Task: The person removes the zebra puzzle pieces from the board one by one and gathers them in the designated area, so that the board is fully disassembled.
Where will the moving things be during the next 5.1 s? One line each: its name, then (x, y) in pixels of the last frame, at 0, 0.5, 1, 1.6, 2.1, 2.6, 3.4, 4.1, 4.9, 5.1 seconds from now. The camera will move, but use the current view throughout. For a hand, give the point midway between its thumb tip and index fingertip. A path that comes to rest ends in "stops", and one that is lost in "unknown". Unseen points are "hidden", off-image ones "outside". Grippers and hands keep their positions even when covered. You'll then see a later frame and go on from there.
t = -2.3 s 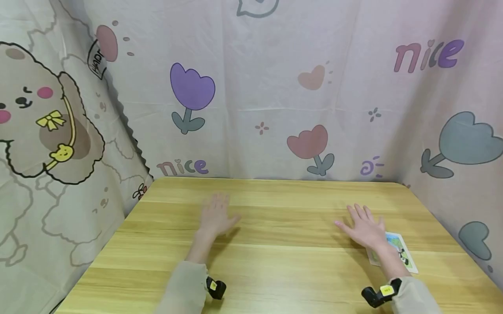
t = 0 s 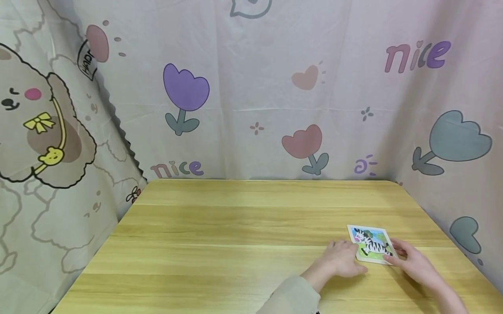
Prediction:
square wooden puzzle board: (373, 245) (357, 240) (328, 231) (296, 231) (287, 237) (286, 243) stops
blue zebra ear puzzle piece: (358, 233) (343, 229) (316, 221) (284, 222) (274, 227) stops
zebra mane and tree puzzle piece: (368, 235) (353, 231) (326, 223) (294, 223) (284, 228) stops
sky and bush puzzle piece: (380, 236) (364, 233) (337, 224) (304, 223) (296, 228) (295, 232) hidden hidden hidden hidden
pink zebra muzzle puzzle piece: (361, 241) (345, 237) (318, 228) (285, 229) (275, 235) (275, 240) stops
striped zebra body puzzle piece: (372, 245) (356, 240) (328, 231) (296, 231) (286, 237) (286, 242) stops
left hand: (362, 261) (347, 254) (319, 243) (284, 246) (271, 261) (268, 270) (270, 278) stops
right hand: (386, 249) (369, 246) (340, 239) (307, 240) (297, 250) (299, 247) (268, 234) (268, 234) (268, 234) (270, 230)

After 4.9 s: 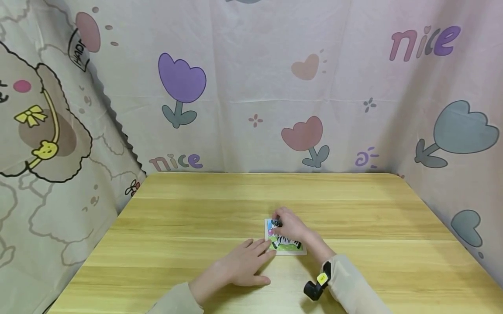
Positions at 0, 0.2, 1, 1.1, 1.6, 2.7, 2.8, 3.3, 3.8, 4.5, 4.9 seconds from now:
blue zebra ear puzzle piece: (272, 224) (273, 223) (312, 211) stops
zebra mane and tree puzzle piece: (282, 226) (282, 226) (282, 226) (282, 226) (282, 226) (282, 226) (282, 226) (282, 225) (283, 224) (283, 223) (296, 215)
right hand: (267, 228) (269, 224) (309, 209) (310, 209) (310, 211) (273, 227) (272, 230) (271, 231) (274, 229) (275, 224) (290, 217)

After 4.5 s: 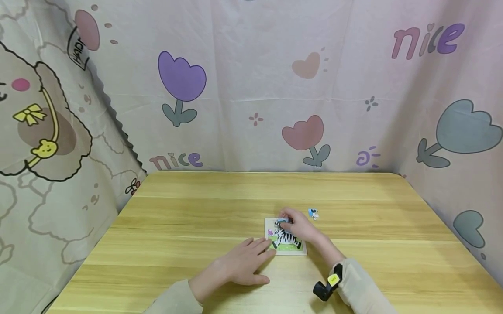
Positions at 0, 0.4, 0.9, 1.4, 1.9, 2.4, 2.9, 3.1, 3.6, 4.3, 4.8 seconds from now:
zebra mane and tree puzzle piece: (283, 222) (296, 215) (328, 210) stops
right hand: (275, 224) (290, 217) (323, 210) (324, 213) (324, 212) (316, 207) (292, 219) (288, 226) (285, 233) (286, 234) (286, 226)

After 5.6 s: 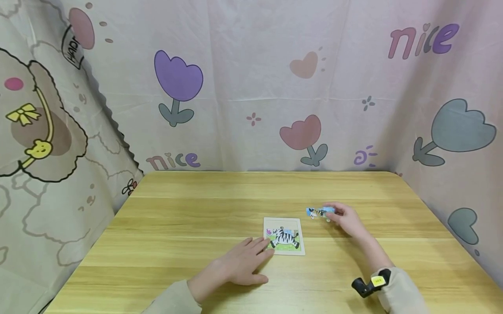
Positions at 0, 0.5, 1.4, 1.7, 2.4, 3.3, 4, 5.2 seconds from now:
sky and bush puzzle piece: (329, 212) (343, 214) (338, 213) stops
pink zebra muzzle puzzle piece: (271, 233) (271, 233) (271, 233) (271, 233) (271, 233) (272, 232) (273, 231) (313, 222)
right hand: (322, 211) (337, 212) (335, 211) (327, 206) (284, 218) (269, 237) (270, 234) (310, 222)

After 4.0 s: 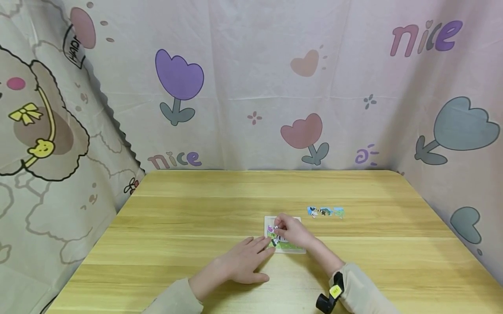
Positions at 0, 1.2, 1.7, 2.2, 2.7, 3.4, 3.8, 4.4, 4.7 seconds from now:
pink zebra muzzle puzzle piece: (273, 230) (314, 221) stops
right hand: (271, 233) (311, 221) (314, 223) (316, 222) (308, 217) (278, 232) stops

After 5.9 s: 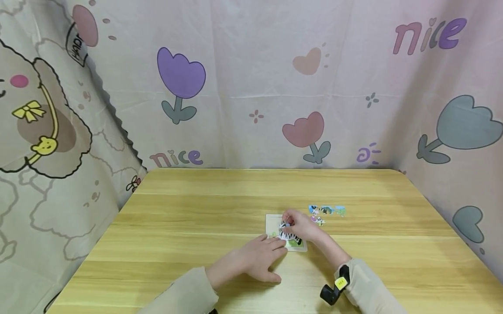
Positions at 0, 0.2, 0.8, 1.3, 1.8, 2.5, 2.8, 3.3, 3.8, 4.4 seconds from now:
striped zebra body puzzle piece: (285, 230) (286, 230) (285, 230) (308, 219) (336, 221) stops
right hand: (278, 229) (279, 229) (279, 227) (301, 218) (327, 219) (330, 224) (331, 225) (327, 221) (294, 226) (289, 234)

